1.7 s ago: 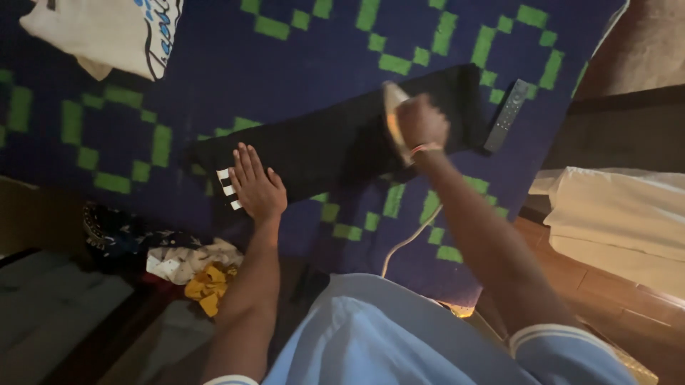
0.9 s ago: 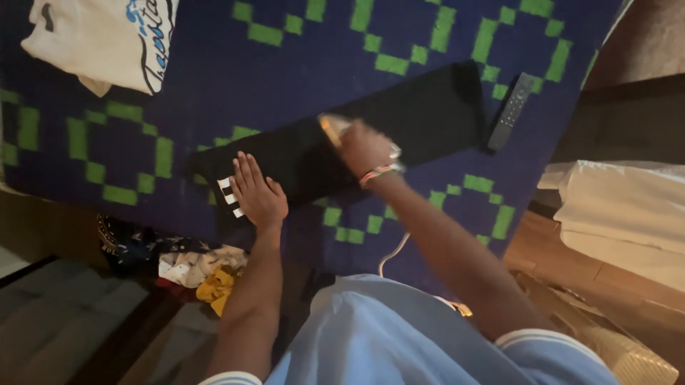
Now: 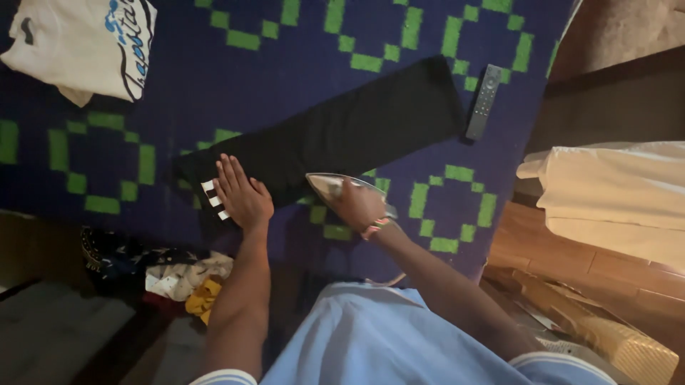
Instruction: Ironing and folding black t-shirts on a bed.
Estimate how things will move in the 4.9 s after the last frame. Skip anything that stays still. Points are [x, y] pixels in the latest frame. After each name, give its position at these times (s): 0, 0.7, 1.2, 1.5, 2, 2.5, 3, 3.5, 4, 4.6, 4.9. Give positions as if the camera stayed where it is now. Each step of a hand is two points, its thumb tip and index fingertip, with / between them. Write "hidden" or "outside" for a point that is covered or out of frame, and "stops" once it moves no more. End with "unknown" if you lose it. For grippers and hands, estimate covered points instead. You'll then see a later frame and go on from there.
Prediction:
clothes iron: [345, 198] [500, 177] [482, 195] [503, 202] stops
black t-shirt with white lettering: [321, 139] [321, 139] [304, 150] [298, 150] [279, 153] [279, 150] [292, 168] [260, 163] [256, 185] [59, 51] [46, 37]
left hand: [251, 178]/[230, 156] [392, 158]/[391, 126] [403, 126]/[393, 104] [319, 131]/[330, 112] [239, 188]/[240, 169] [236, 192]/[227, 183] [271, 179]/[287, 165] [264, 192]/[270, 180] [252, 206]/[257, 205] [17, 75]/[16, 61] [74, 35]/outside
right hand: [332, 194]/[345, 183] [504, 183]/[512, 182] [462, 213]/[482, 205] [447, 235]/[463, 229] [365, 156]/[376, 155] [342, 141]/[348, 137] [335, 170]/[343, 165] [273, 194]/[274, 163] [296, 182]/[295, 161] [287, 201]/[291, 180] [283, 198]/[288, 177]

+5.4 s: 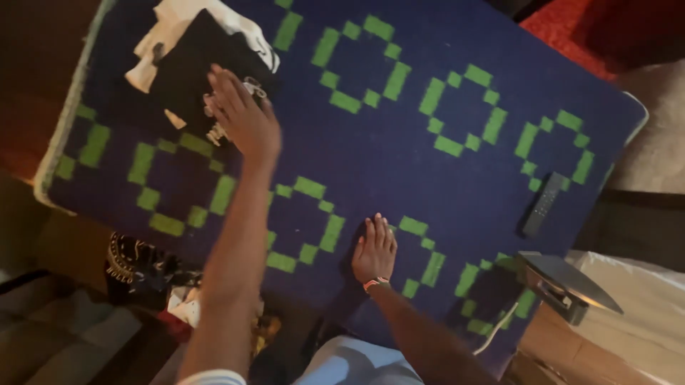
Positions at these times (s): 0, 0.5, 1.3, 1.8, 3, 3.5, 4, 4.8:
black t-shirt with white lettering: [209, 75] [290, 89] stops
remote control: [543, 204] [543, 204] [596, 189] [496, 225] [492, 282] [491, 258] [534, 234] [602, 196]
yellow garment: [268, 332] [268, 332] [268, 332] [268, 332] [268, 332] [268, 332] [268, 332] [286, 363]
left hand: [266, 97]/[229, 72] [366, 230]/[358, 209] [429, 260]/[414, 234] [427, 272]/[408, 240] [420, 286]/[413, 265] [417, 288]/[413, 268] [412, 306]/[415, 285] [316, 326]/[306, 317]
right hand: [363, 237]/[371, 217] [366, 228]/[379, 210] [570, 197]/[593, 202] [485, 239]/[476, 242] [495, 276]/[480, 289] [500, 250]/[479, 260] [559, 194]/[587, 207] [351, 326]/[346, 320]

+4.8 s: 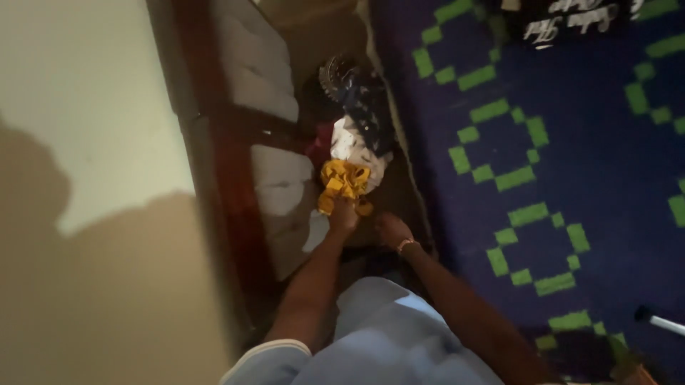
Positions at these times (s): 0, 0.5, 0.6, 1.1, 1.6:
yellow garment: [345, 185] [330, 187] stops
white patterned garment: [356, 150] [356, 150] [356, 150] [332, 141] [340, 145]
left hand: [353, 205]/[351, 194] [331, 173]/[326, 165] [324, 162]/[319, 150] [324, 139]/[313, 127] [322, 160]/[322, 158]
right hand: [377, 227]/[375, 222] [380, 228]/[376, 221] [375, 225]/[371, 218] [382, 211]/[381, 209] [385, 214]/[384, 210]

